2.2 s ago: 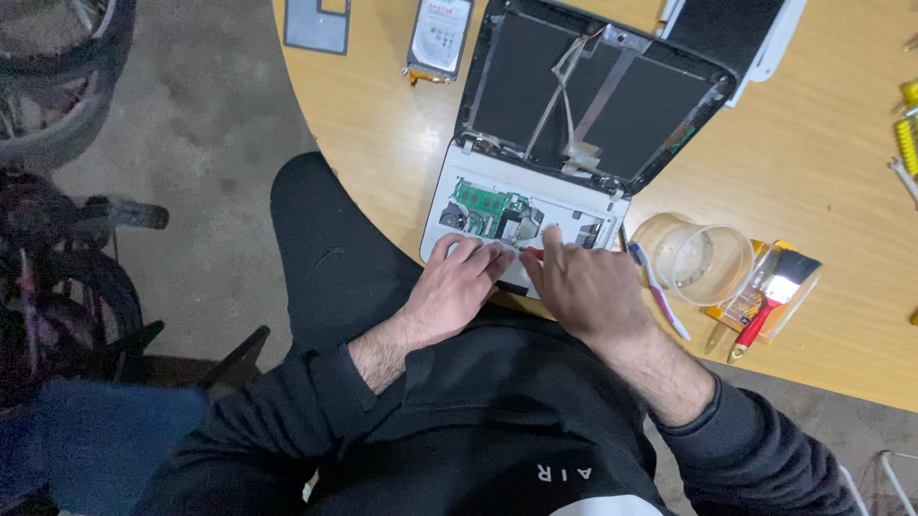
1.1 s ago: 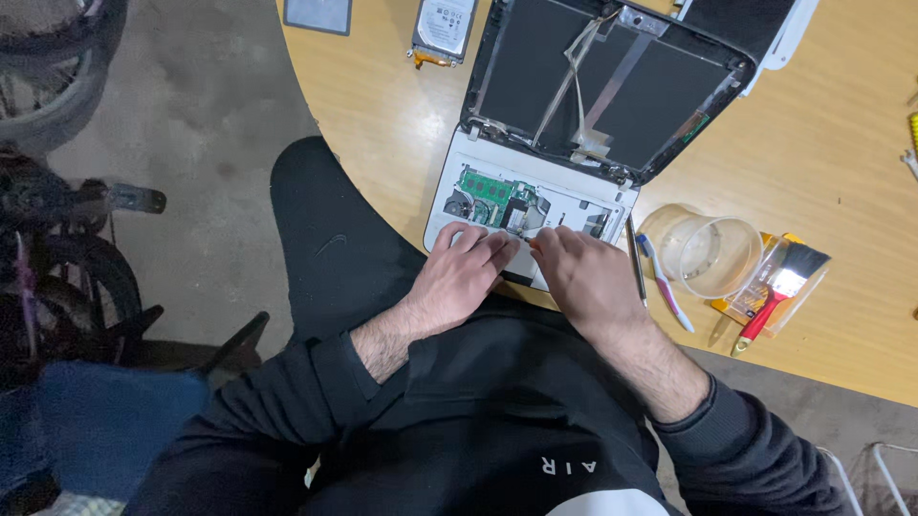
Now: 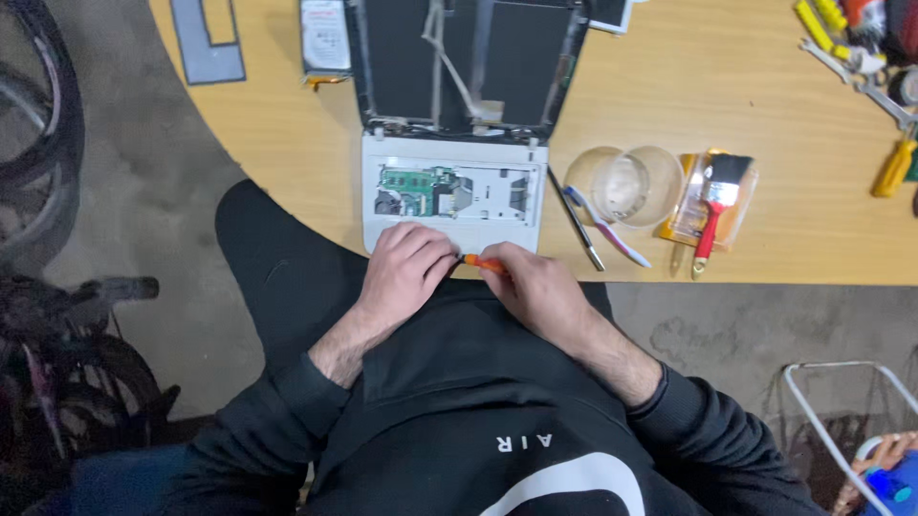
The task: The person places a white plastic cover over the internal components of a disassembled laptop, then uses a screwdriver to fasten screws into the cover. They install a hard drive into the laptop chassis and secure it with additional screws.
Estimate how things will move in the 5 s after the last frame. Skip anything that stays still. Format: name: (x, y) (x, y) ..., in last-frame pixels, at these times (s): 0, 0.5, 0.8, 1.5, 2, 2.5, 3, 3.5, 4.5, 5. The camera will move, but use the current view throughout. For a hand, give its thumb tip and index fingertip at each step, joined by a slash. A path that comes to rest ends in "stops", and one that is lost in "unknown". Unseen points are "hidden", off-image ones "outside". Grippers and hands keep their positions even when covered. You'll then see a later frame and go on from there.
orange-handled screwdriver: (482, 262) (552, 270) (588, 264) (639, 264) (668, 212) (659, 212) (622, 220) (591, 229) (589, 224) (584, 176)
tiny metal screw: hidden hidden hidden hidden hidden hidden (562, 213) (528, 227) (529, 217) hidden
left hand: (456, 255)/(454, 250) (509, 266)/(513, 268) (532, 257)/(541, 256) (534, 244)/(540, 244) (524, 242)/(512, 246) (522, 242)/(511, 247) (546, 230)/(548, 212) (539, 230)/(541, 218) (528, 226)/(529, 207) (546, 220)/(538, 174)
right hand: (485, 269)/(480, 258) (537, 272)/(541, 264) (574, 265)/(578, 258) (626, 261)/(634, 260) (659, 208)/(671, 207) (647, 206)/(658, 204) (628, 214)/(636, 212) (592, 225)/(602, 221) (594, 221)/(599, 217) (568, 174)/(585, 167)

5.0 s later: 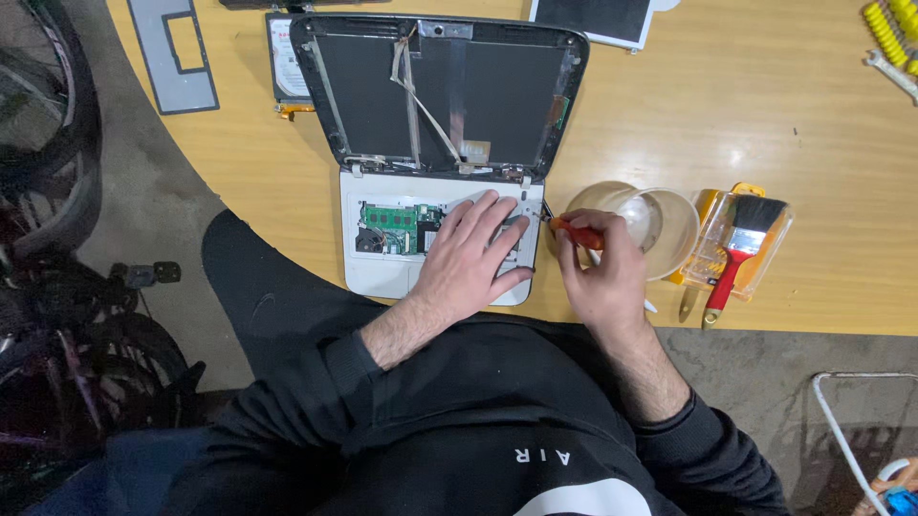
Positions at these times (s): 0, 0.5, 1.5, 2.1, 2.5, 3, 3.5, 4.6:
orange-handled screwdriver: (574, 232) (563, 223) (552, 221) (542, 214) (541, 211) hidden hidden hidden
right hand: (557, 228)/(575, 223) (550, 220)/(560, 216) (548, 217)/(561, 221) (550, 208)/(564, 210) (538, 207)/(558, 209) (540, 213)/(549, 210) (540, 213)/(559, 217) (533, 204)/(551, 214)

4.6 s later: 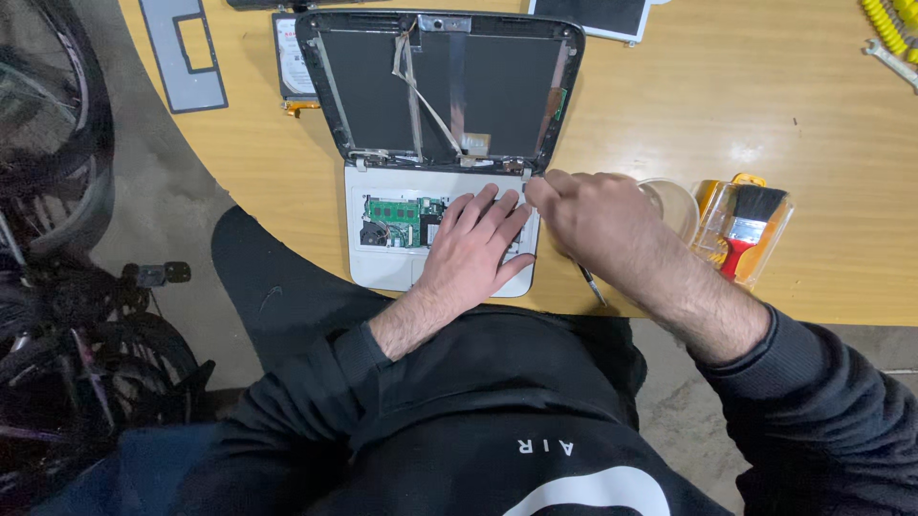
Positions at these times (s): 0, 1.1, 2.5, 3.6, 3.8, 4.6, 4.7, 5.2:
orange-handled screwdriver: hidden (573, 201) (553, 201) (545, 204) (547, 205) (541, 202) stops
right hand: (537, 196)/(555, 206) (562, 197)/(571, 194) (536, 203)/(550, 195) (544, 205)/(574, 205) (544, 196)/(577, 215) (545, 200)/(569, 203) (541, 197)/(578, 210) (545, 201)/(566, 196)

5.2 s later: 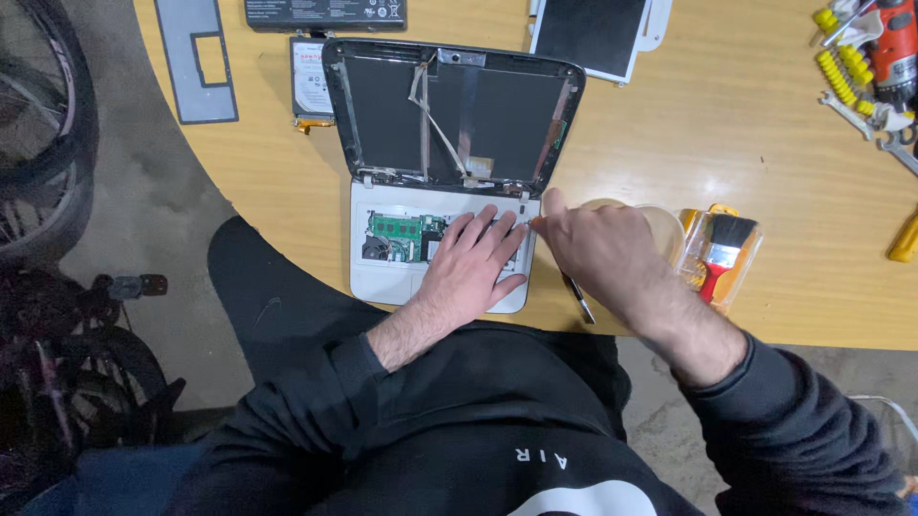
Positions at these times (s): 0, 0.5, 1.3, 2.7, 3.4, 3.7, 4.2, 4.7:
orange-handled screwdriver: (538, 222) (543, 223) (541, 221) (546, 222) (494, 324) (490, 323) (505, 319) (566, 326)
left hand: (526, 275)/(523, 228) (525, 277)/(524, 229) (524, 276)/(523, 229) (520, 277)/(524, 228) (450, 325)/(452, 322) (449, 319)/(452, 318) (463, 316)/(467, 315) (517, 314)/(523, 313)
right hand: (544, 222)/(562, 218) (546, 222)/(568, 221) (547, 218)/(569, 230) (550, 228)/(563, 219) (496, 330)/(491, 318) (496, 328)/(490, 324) (503, 326)/(506, 316) (550, 325)/(554, 315)

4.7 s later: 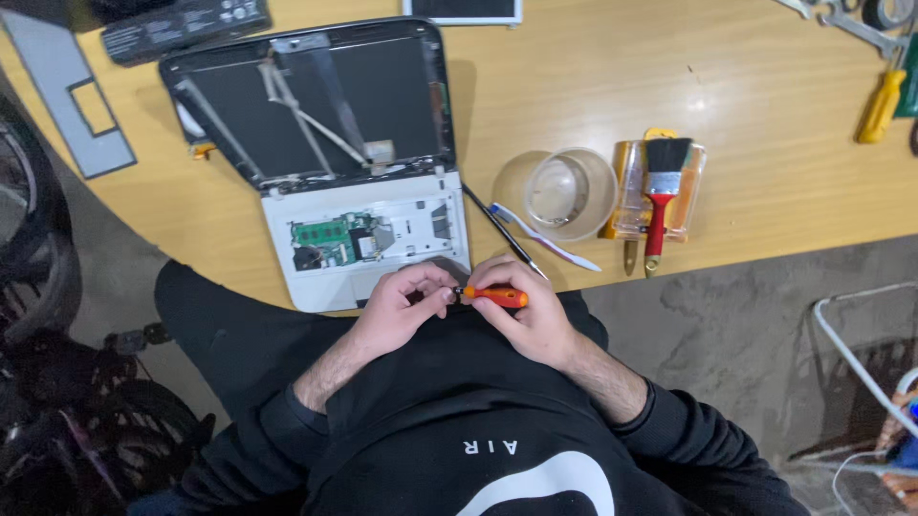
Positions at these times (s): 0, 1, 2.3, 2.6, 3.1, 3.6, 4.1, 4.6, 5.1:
orange-handled screwdriver: (489, 295) (537, 287) (609, 230) (597, 229) (628, 218) (631, 217) (633, 214) (629, 218) (529, 274)
tiny metal screw: hidden hidden hidden hidden (569, 215) (570, 220) (572, 216) (569, 219) (458, 286)
left hand: (449, 293)/(455, 290) (489, 290)/(490, 286) (564, 239)/(538, 130) (565, 239)/(541, 131) (564, 240)/(556, 144) (576, 225)/(580, 204) (576, 226)/(572, 205) (572, 217)/(567, 211) (459, 287)/(455, 287)
right hand: (472, 299)/(475, 287) (524, 294)/(531, 276) (596, 223)/(607, 222) (581, 224)/(593, 222) (619, 208)/(631, 210) (643, 205)/(647, 207) (646, 204)/(650, 203) (639, 205)/(645, 207) (500, 281)/(533, 259)

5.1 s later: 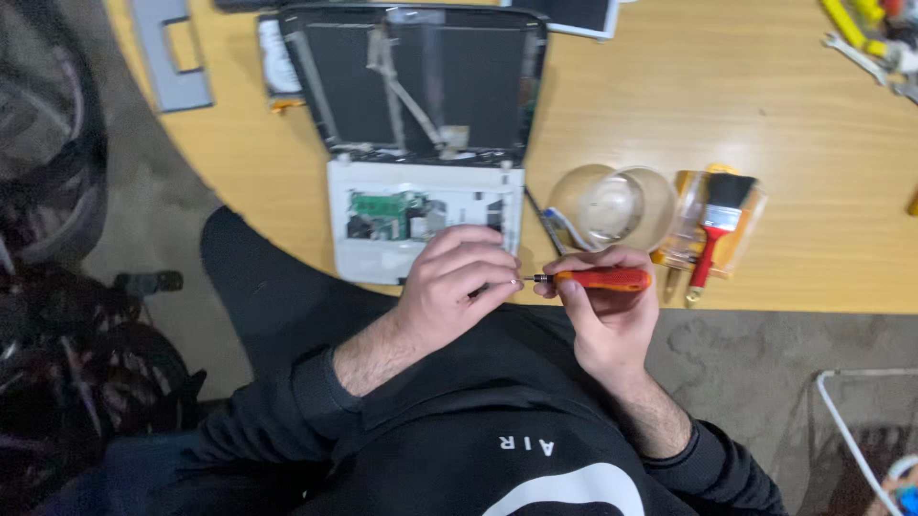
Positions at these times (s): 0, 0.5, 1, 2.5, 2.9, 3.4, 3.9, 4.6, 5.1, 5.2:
orange-handled screwdriver: (592, 280) (544, 304) (523, 291) (350, 174) (349, 178) (345, 162) (347, 163) (354, 156) stops
tiny metal screw: (519, 278) (473, 301) (454, 289) hidden hidden hidden hidden hidden hidden hidden
left hand: (521, 279)/(517, 278) (474, 290)/(470, 297) (458, 291)/(441, 264) (372, 234)/(333, 199) stops
right hand: (562, 281)/(598, 266) (516, 303)/(550, 293) (491, 294)/(522, 284) (337, 184)/(346, 165) (340, 187)/(345, 170) (328, 174)/(337, 156) (334, 175)/(340, 156) (344, 168)/(351, 148) stops

